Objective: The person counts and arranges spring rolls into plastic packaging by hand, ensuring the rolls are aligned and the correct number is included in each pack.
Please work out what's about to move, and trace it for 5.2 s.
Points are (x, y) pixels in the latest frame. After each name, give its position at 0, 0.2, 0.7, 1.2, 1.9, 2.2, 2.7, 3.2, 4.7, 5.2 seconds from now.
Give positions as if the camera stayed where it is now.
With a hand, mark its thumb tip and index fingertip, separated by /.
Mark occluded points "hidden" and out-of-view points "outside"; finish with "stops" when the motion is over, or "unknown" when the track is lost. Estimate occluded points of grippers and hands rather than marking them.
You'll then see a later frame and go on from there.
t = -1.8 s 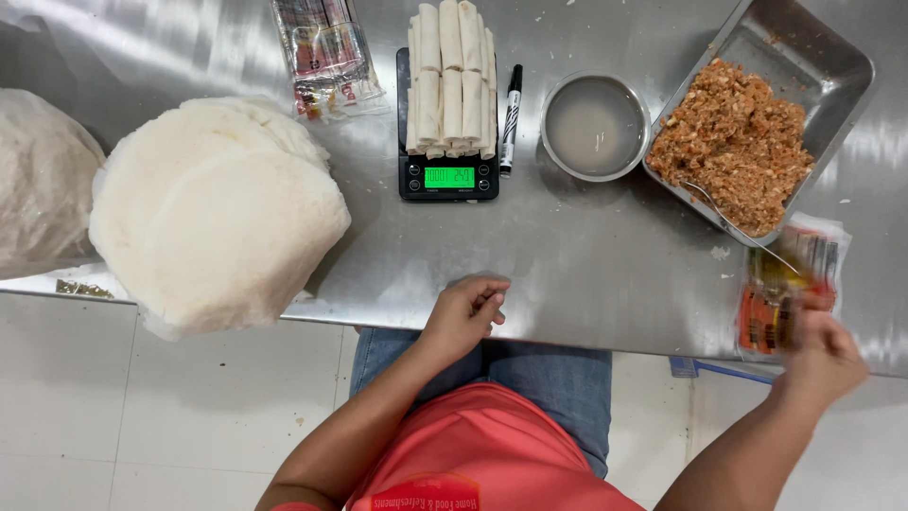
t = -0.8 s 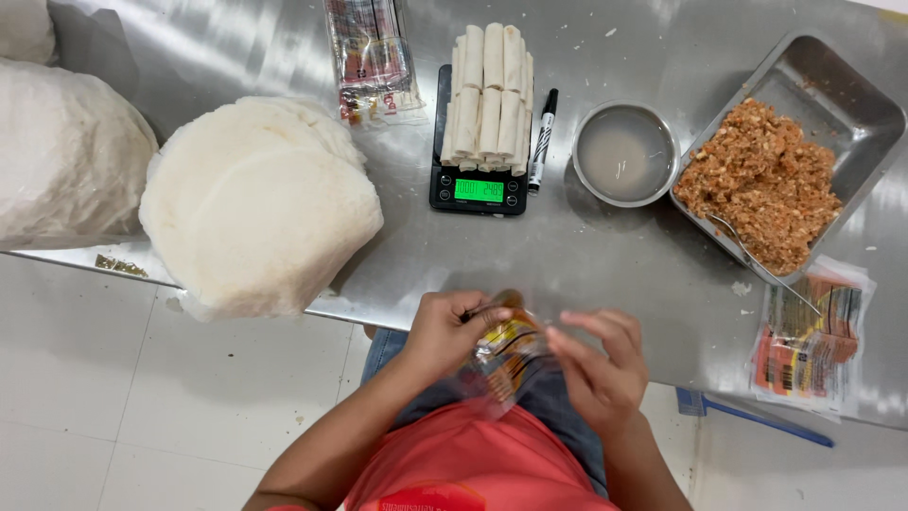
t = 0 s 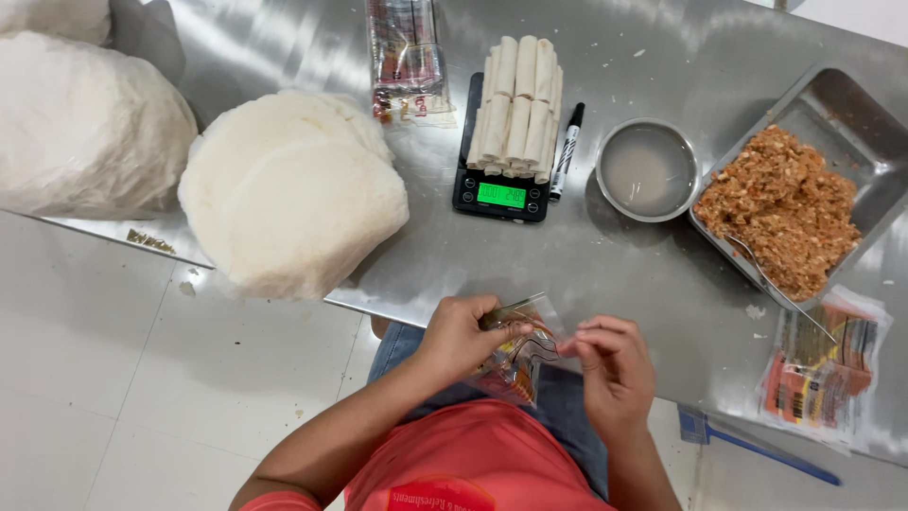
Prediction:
printed clear plastic bag: (516, 351) (517, 357) (490, 348) (495, 272) (471, 261) stops
bunch of white spring rolls: (512, 136) (512, 136) (512, 136) (512, 136) (521, 123) (591, 214) (621, 283) (617, 281) (536, 313) (549, 320)
left hand: (529, 329)/(479, 332) (523, 342)/(519, 328) (548, 432)/(578, 386) (537, 336)/(578, 301) (515, 126)/(490, 108) (578, 225)/(568, 184) (625, 295)/(610, 246) (602, 286)/(610, 261) (567, 303)/(575, 285) (597, 342)/(595, 308)
right hand: (582, 342)/(577, 340) (574, 350)/(563, 343) (525, 389)/(539, 386) (556, 313)/(545, 295) (534, 131)/(555, 120) (604, 237)/(633, 211) (627, 307)/(670, 282) (641, 312)/(658, 287) (598, 329)/(610, 308) (559, 349)/(571, 329)

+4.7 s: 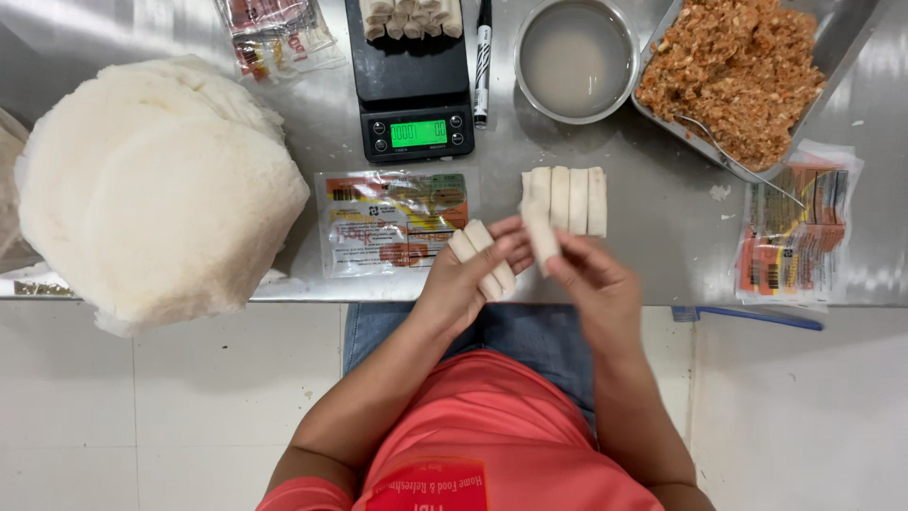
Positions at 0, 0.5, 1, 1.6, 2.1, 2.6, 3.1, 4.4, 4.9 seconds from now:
bunch of white spring rolls: (482, 260) (490, 266) (487, 266) (512, 258) (486, 254) (516, 270) (503, 250) (541, 242) (523, 238)
left hand: (511, 241)/(518, 218) (545, 280)/(538, 243) (514, 252)/(520, 242) (539, 267)/(533, 257) (537, 271)/(520, 267) (554, 258)/(537, 276) (527, 257)/(509, 269) (479, 232)/(479, 227) (459, 249)/(463, 243)
right hand: (550, 261)/(559, 235) (511, 294)/(518, 271) (605, 219)/(631, 190) (545, 275)/(558, 245) (596, 222)/(608, 198) (572, 249)/(565, 233) (544, 270)/(560, 232) (549, 283)/(575, 206) (525, 281)/(559, 212)

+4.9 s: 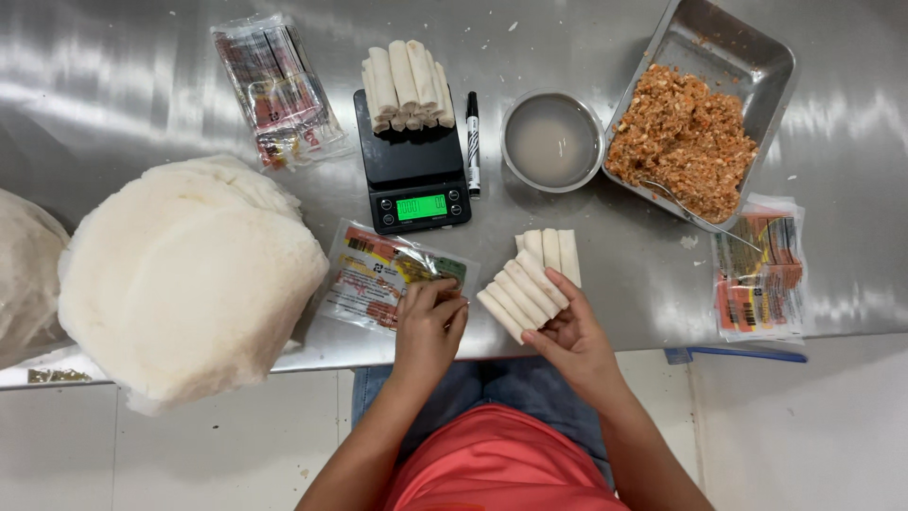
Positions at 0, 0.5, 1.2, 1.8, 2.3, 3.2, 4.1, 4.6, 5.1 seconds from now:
printed clear plastic bag: (396, 280) (374, 270) (362, 274) (454, 304) (488, 319) (474, 308) (482, 303) (482, 303) (467, 307)
bunch of white spring rolls: (522, 295) (468, 317) (453, 309) (443, 290) (472, 304) (456, 281) stops
left hand: (463, 308)/(465, 302) (444, 303)/(444, 303) (454, 315)/(453, 313) (524, 403)/(521, 397) (434, 339)/(438, 349) (500, 376)/(498, 379) (542, 257)/(529, 234) (560, 316)/(541, 263) (478, 345)/(480, 357)
right hand: (526, 334)/(551, 269) (479, 359)/(498, 293) (466, 363)/(483, 298) (469, 337)/(485, 286) (474, 341)/(492, 282) (491, 354)/(498, 304) (572, 295)/(570, 276) (557, 327)/(575, 309) (501, 362)/(497, 343)

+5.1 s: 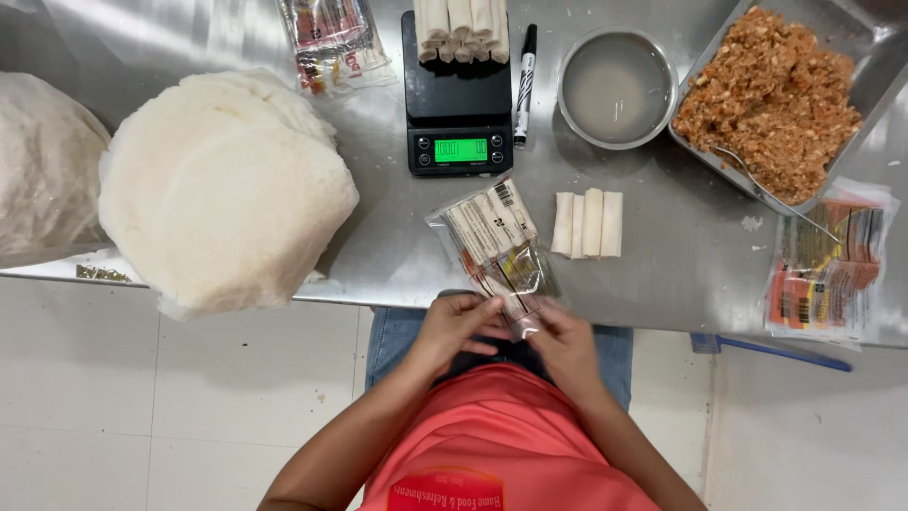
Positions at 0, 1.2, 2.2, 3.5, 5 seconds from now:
printed clear plastic bag: (497, 253) (516, 253) (508, 241) stops
bunch of white spring rolls: (587, 224) (587, 224) (596, 218) (568, 266) (519, 247)
left hand: (503, 296)/(502, 309) (482, 260)/(467, 255) (615, 233)/(594, 183) (577, 287)/(574, 249) (547, 229)/(549, 218)
right hand: (523, 317)/(522, 297) (535, 290)/(522, 271) (596, 249)/(627, 202) (559, 305)/(597, 260) (597, 243)/(605, 223)

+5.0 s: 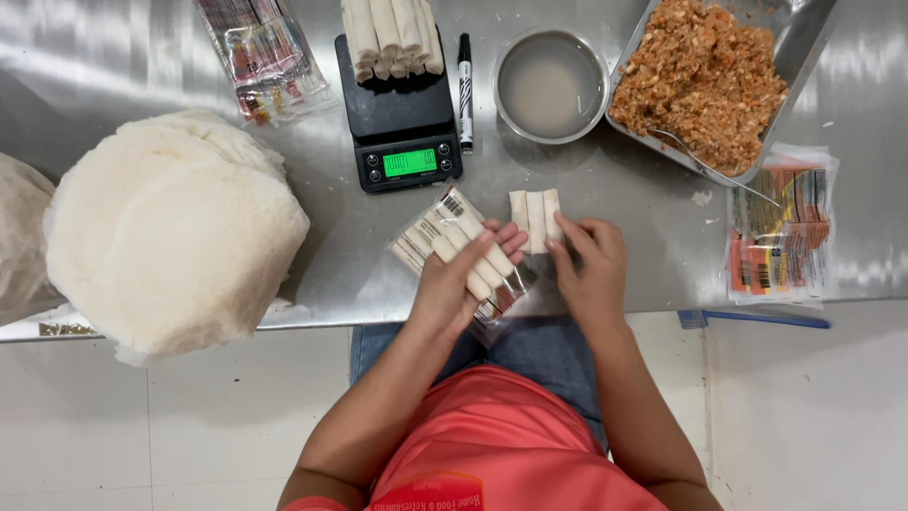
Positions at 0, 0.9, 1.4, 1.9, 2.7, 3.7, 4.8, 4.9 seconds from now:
printed clear plastic bag: (457, 255) (457, 255) (457, 255) (457, 255) (457, 255) (474, 275) (461, 273) (448, 270)
bunch of white spring rolls: (475, 258) (498, 280) (474, 267) (503, 287) (552, 324) (534, 317) (482, 290) (473, 284)
left hand: (498, 238)/(501, 227) (531, 285)/(519, 278) (495, 250)/(498, 239) (526, 290)/(506, 320) (569, 304)/(572, 328) (435, 262)/(428, 211) (445, 278)/(450, 238) (457, 290)/(464, 249)
right hand: (552, 244)/(557, 225) (528, 296)/(531, 268) (558, 244)/(572, 215) (545, 301)/(546, 268) (564, 360)/(586, 293) (549, 348)/(563, 284) (495, 324)/(512, 263) (494, 324)/(509, 265)

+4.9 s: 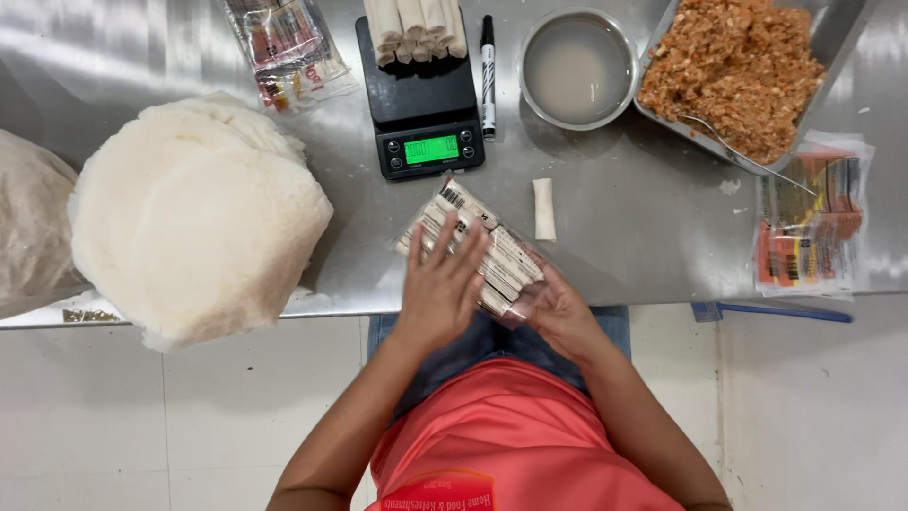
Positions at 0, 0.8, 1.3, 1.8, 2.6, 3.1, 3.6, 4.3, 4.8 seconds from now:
printed clear plastic bag: (475, 251) (493, 244) (506, 230) (503, 235) (490, 221) (485, 212) (471, 204) stops
bunch of white spring rolls: (448, 221) (448, 221) (494, 194) (491, 200) (483, 192) (480, 189) (467, 179) (456, 177) (460, 177)
bunch of white spring rolls: (498, 267) (513, 274) (521, 251) (515, 255) (505, 260) (503, 254) stops
single white spring roll: (543, 209) (545, 207) (560, 319) (522, 315) hidden hidden hidden hidden hidden
left hand: (481, 273)/(488, 231) (509, 311)/(541, 289) (508, 298)/(523, 249) (504, 307)/(501, 303) (506, 305)/(501, 272) (495, 299)/(502, 264) (498, 302)/(511, 265) (489, 298)/(510, 264) (503, 298)/(528, 267)
right hand: (515, 308)/(531, 248) (536, 225)/(557, 215) (584, 325)/(574, 307) (538, 339)/(530, 309) (503, 293)/(511, 250) (499, 286)/(500, 243) (501, 278)/(499, 237) (526, 292)/(526, 242) (537, 273)/(528, 235)

